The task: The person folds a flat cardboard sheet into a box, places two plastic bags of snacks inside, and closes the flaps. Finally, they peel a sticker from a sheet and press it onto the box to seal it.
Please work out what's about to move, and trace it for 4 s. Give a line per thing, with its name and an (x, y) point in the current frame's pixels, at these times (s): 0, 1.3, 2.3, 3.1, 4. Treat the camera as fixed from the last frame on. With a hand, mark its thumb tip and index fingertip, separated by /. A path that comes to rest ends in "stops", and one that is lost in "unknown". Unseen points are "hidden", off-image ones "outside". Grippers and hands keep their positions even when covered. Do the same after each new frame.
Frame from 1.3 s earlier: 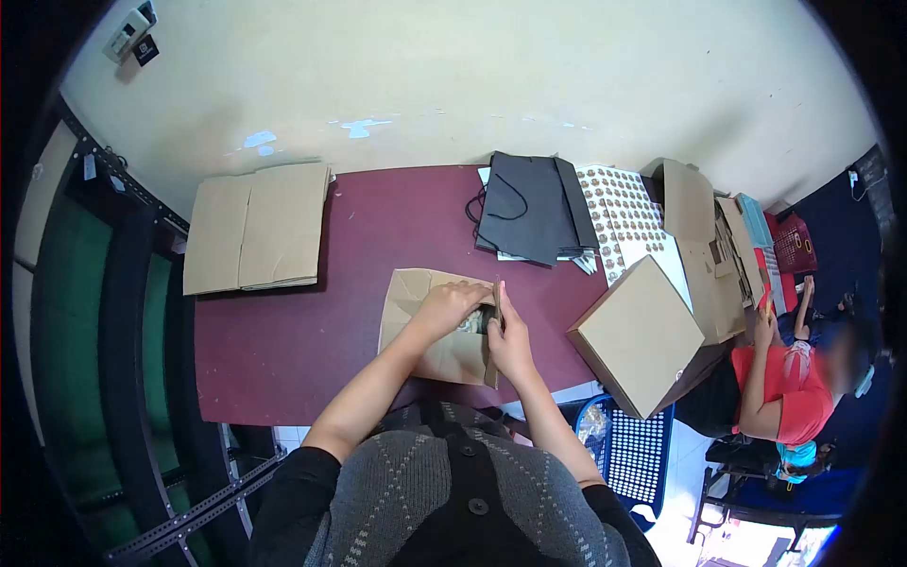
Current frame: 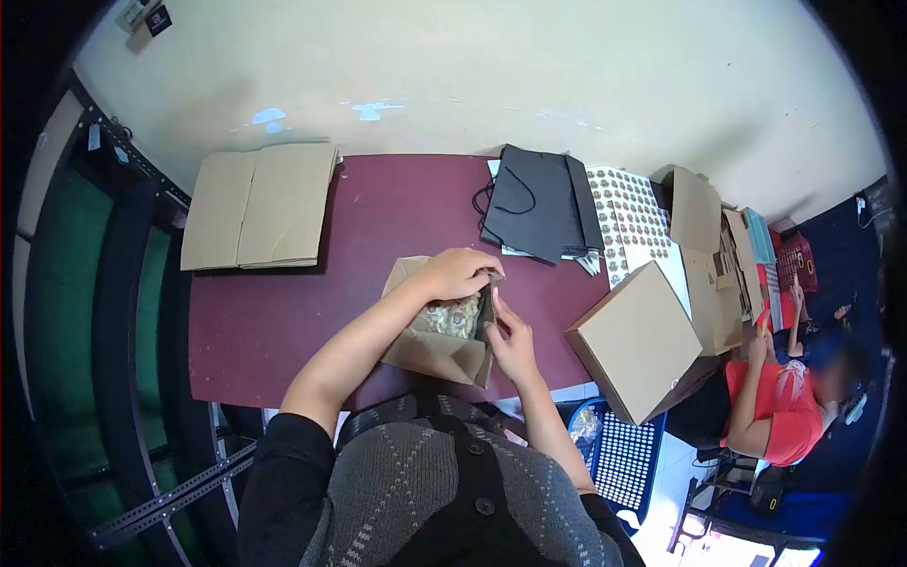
small brown cardboard box: (441, 323) (433, 319) (434, 314) (457, 315) (460, 310)
left hand: (488, 274)/(498, 274) (420, 278)/(423, 261) (414, 307)/(384, 270) (436, 316)/(402, 287) (634, 257)/(642, 250)
right hand: (488, 327)/(493, 294) (454, 332)/(449, 305) (461, 300)/(473, 269) (494, 293)/(512, 269) (651, 260)/(651, 260)

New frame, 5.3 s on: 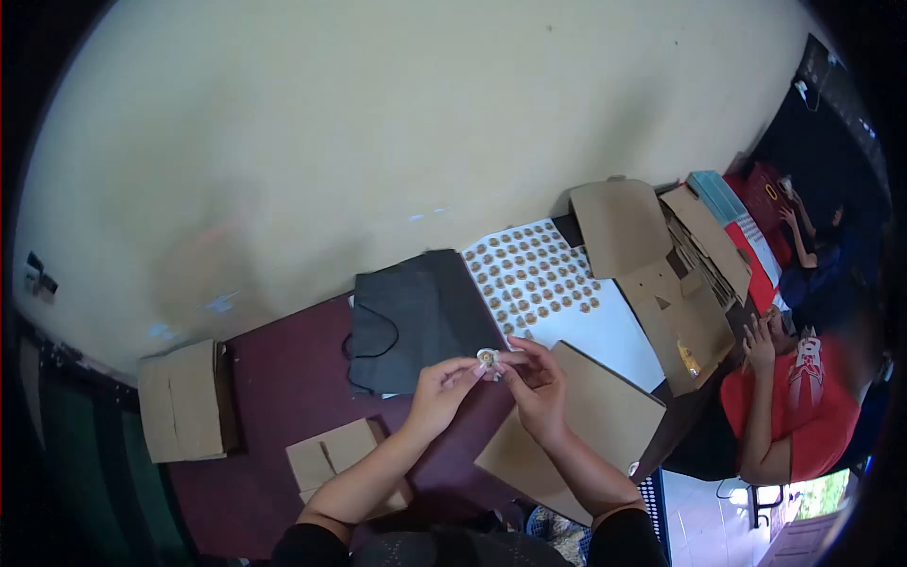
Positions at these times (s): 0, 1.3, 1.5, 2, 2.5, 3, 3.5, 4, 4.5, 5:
small round sticker: (488, 363) (317, 502) (327, 482) (344, 473) (340, 477) (344, 474) (341, 476) (340, 477) (341, 474) (347, 469)
left hand: (478, 370)/(487, 363) (312, 507)/(315, 505) (313, 492)/(313, 482) (360, 496)/(323, 456) (352, 493)/(321, 457) (332, 482)/(323, 457) (333, 480)/(323, 457) (333, 480)/(323, 457) (329, 480)/(323, 457) (307, 497)/(309, 478)
right hand: (499, 372)/(505, 345) (322, 499)/(322, 496) (331, 483)/(334, 478) (351, 472)/(350, 470) (341, 475)/(349, 475) (346, 473)/(353, 469) (343, 476)/(355, 472) (344, 470)/(347, 434) (342, 477)/(351, 426) (405, 466)/(402, 462)

